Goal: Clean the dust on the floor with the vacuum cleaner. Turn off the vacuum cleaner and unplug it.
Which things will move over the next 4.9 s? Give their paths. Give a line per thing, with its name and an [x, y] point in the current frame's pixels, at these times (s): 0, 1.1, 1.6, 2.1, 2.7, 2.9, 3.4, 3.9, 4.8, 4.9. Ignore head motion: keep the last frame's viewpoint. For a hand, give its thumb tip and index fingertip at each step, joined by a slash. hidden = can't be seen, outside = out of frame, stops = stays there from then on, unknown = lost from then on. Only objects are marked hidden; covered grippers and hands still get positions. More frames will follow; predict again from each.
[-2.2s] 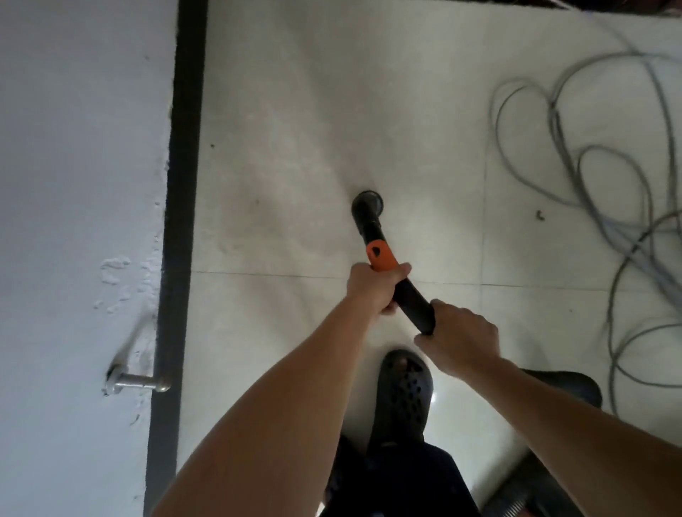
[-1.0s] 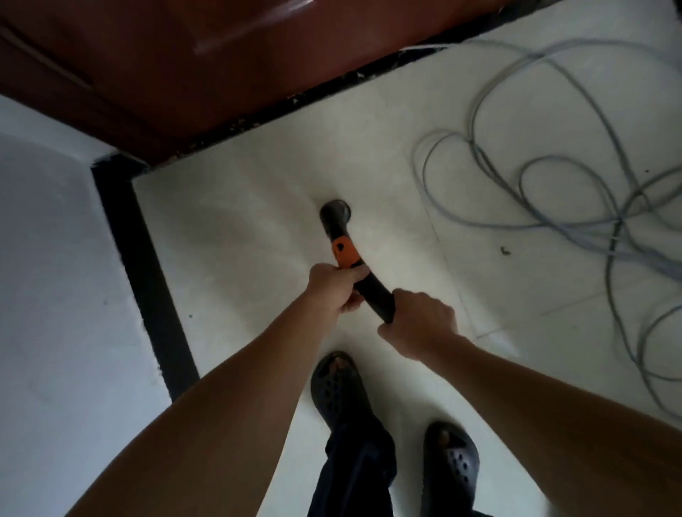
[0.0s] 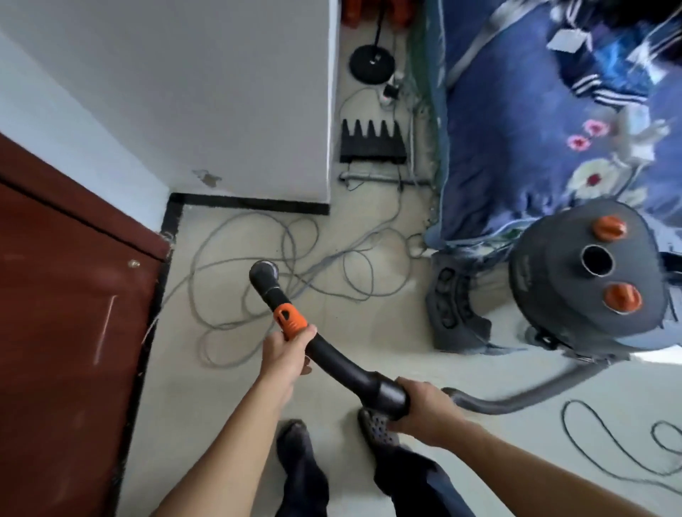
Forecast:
black vacuum hose with orange-collared wand: [311, 341] [609, 269] [647, 257] [569, 264] [575, 271] [577, 274] [586, 275] [582, 276] [545, 289] [545, 288]
left hand: [313, 327]/[308, 337] [662, 295]/[629, 272] [663, 289]/[635, 264] [581, 299]/[560, 277] [589, 306]/[566, 286] [589, 308]/[570, 288] [602, 313]/[580, 291] [598, 313]/[582, 293] [555, 322]/[547, 304] [555, 319]/[546, 302]
right hand: [391, 424]/[392, 401] [581, 489]/[578, 443] [662, 358]/[655, 356] [627, 291]/[638, 296] [643, 295]/[627, 279] [642, 291]/[625, 281] [643, 292]/[618, 281] [637, 271]/[635, 275] [618, 230]/[608, 231] [619, 231]/[623, 227]

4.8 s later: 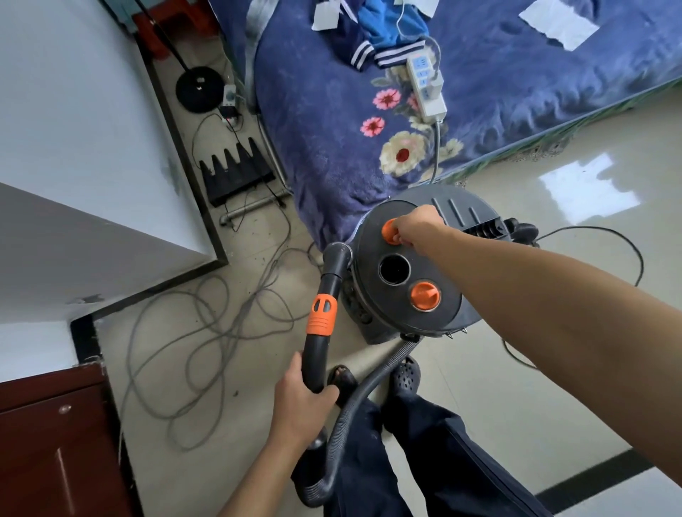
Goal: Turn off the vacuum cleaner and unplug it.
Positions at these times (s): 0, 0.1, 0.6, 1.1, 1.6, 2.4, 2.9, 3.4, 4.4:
black vacuum hose with orange-collared wand: [314, 362] [314, 361] [307, 342] [337, 302] [306, 293] [314, 327] [446, 311] [594, 235] [540, 271]
left hand: [330, 391]/[314, 381] [329, 388]/[313, 380] [334, 385]/[320, 367] [372, 412]/[361, 390] [357, 444]/[348, 459] outside outside [408, 429]/[400, 404] [403, 180]/[395, 145]
right hand: [397, 240]/[398, 237] [398, 242]/[403, 234] [433, 294]/[440, 296] [497, 395]/[498, 406] [458, 463]/[440, 464] [501, 506]/[596, 447] [464, 411]/[484, 407] [595, 360]/[613, 357] [542, 295]/[554, 310]

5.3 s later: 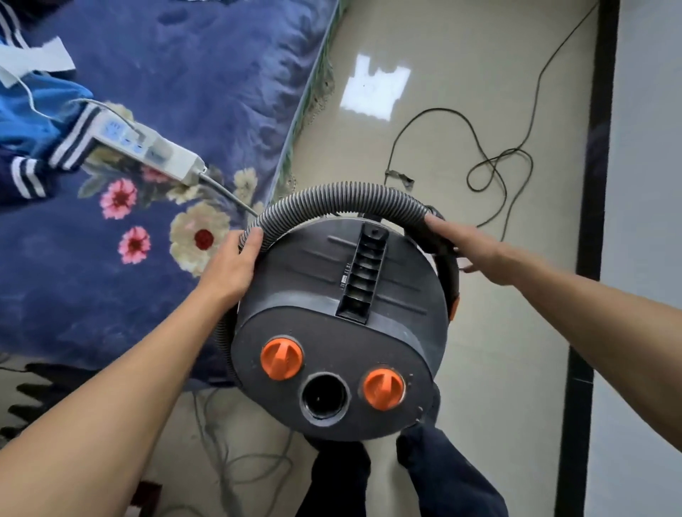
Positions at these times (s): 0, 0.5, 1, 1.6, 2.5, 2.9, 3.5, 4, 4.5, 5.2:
black vacuum hose with orange-collared wand: [426, 229] [414, 235] [413, 260] [422, 282] stops
black power cord with plug: [492, 165] [492, 165] [492, 165] [492, 165] [492, 165] [492, 165] [492, 165] [492, 165] [492, 165] outside
left hand: [256, 227]/[253, 241] [276, 225]/[262, 243] [294, 227]/[287, 242] [385, 283]/[373, 270] outside outside outside outside outside outside
right hand: [421, 217]/[416, 239] [382, 212]/[397, 237] [390, 234]/[408, 258] [489, 334]/[489, 338] outside outside outside outside outside outside

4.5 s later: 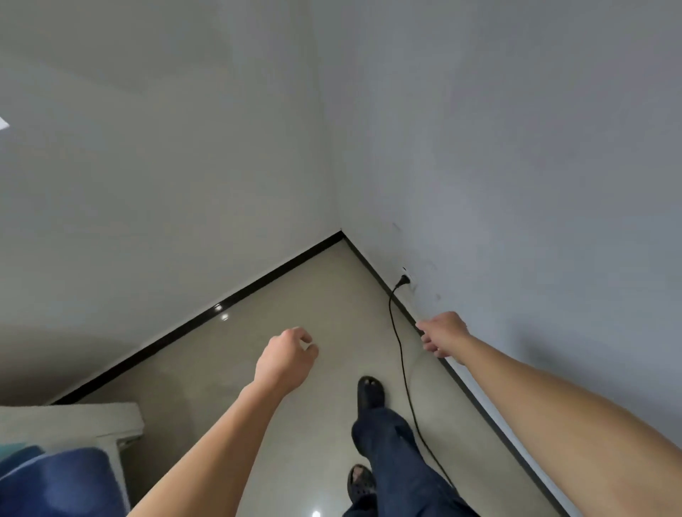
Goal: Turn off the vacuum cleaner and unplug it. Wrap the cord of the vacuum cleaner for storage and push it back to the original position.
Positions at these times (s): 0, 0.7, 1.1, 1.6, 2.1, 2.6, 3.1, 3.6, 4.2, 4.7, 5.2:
black power cord with plug: [405, 373] [417, 409] [418, 399] [393, 390] [405, 358] [410, 357] [554, 435] outside [545, 392] [581, 492] [641, 296]
left hand: [315, 344]/[311, 342] [319, 296]/[320, 298] [316, 292]/[316, 294] [312, 284]/[312, 284] [325, 262]/[325, 264] [376, 283]/[381, 284] [436, 468]/[424, 456] outside outside outside outside
right hand: [420, 326]/[424, 334] [395, 279]/[400, 290] [400, 280]/[398, 288] [369, 318]/[360, 323] [372, 288]/[370, 295] [372, 318]/[375, 319] outside outside outside outside outside

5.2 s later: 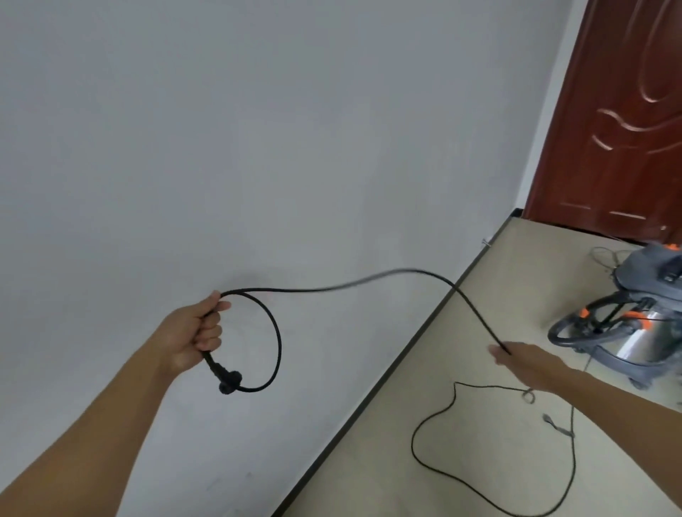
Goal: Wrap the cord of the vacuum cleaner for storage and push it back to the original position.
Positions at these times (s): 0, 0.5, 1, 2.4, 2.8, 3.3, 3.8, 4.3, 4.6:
black power cord with plug: [250, 333] [328, 357] [258, 313] [366, 268] [450, 284] [464, 257] [440, 187] [520, 208] [539, 202]
left hand: [219, 294]/[229, 308] [339, 331]/[346, 339] [223, 271]/[221, 285] [354, 231]/[359, 241] [451, 262]/[455, 267] [477, 225]/[478, 234] [441, 154]/[448, 156] [526, 196]/[527, 202] [543, 172]/[540, 176]
right hand: [489, 344]/[501, 364] [385, 329]/[386, 336] [515, 357]/[533, 373] [628, 392]/[633, 406] [531, 284]/[531, 291] [513, 235]/[530, 240] [612, 294]/[610, 312] [566, 203]/[557, 208] [576, 202]/[590, 202]

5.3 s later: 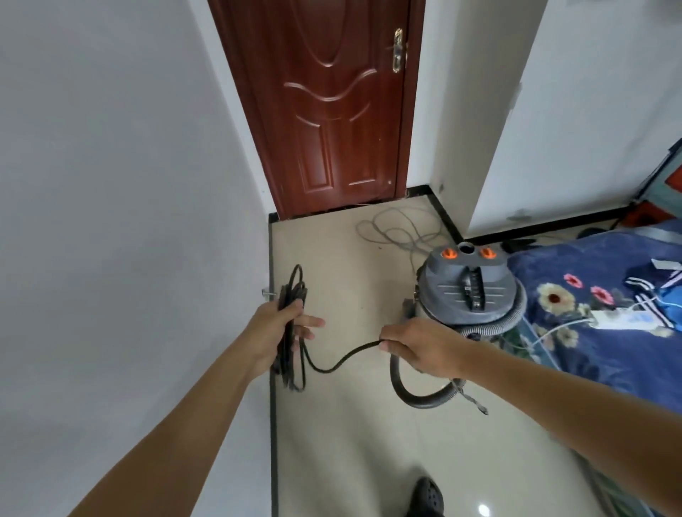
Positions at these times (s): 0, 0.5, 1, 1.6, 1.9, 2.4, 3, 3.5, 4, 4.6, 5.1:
grey canister vacuum cleaner: [466, 293] [466, 293] [466, 293] [466, 293] [466, 293] [458, 298] [435, 286] [403, 254] [377, 245] [378, 246] [405, 238]
black power cord with plug: [292, 333] [376, 275] [444, 238] [469, 258] [469, 272] [473, 276] [444, 262] [409, 233] [388, 221] [389, 220] [422, 209]
left hand: [303, 302]/[307, 312] [385, 263]/[388, 270] [460, 197]/[454, 210] [459, 238]/[458, 238] [460, 251]/[458, 249] [458, 258]/[454, 254] [430, 245]/[423, 247] [390, 226]/[386, 223] [373, 218]/[362, 221] [378, 209]/[364, 203] [405, 207]/[385, 202]
right hand: [379, 343]/[390, 349] [426, 249]/[428, 255] [460, 239]/[461, 230] [495, 257]/[500, 259] [491, 273]/[499, 276] [468, 273]/[479, 274] [445, 263]/[456, 258] [413, 231]/[418, 225] [394, 219]/[389, 212] [403, 207]/[399, 217] [426, 198]/[427, 202]

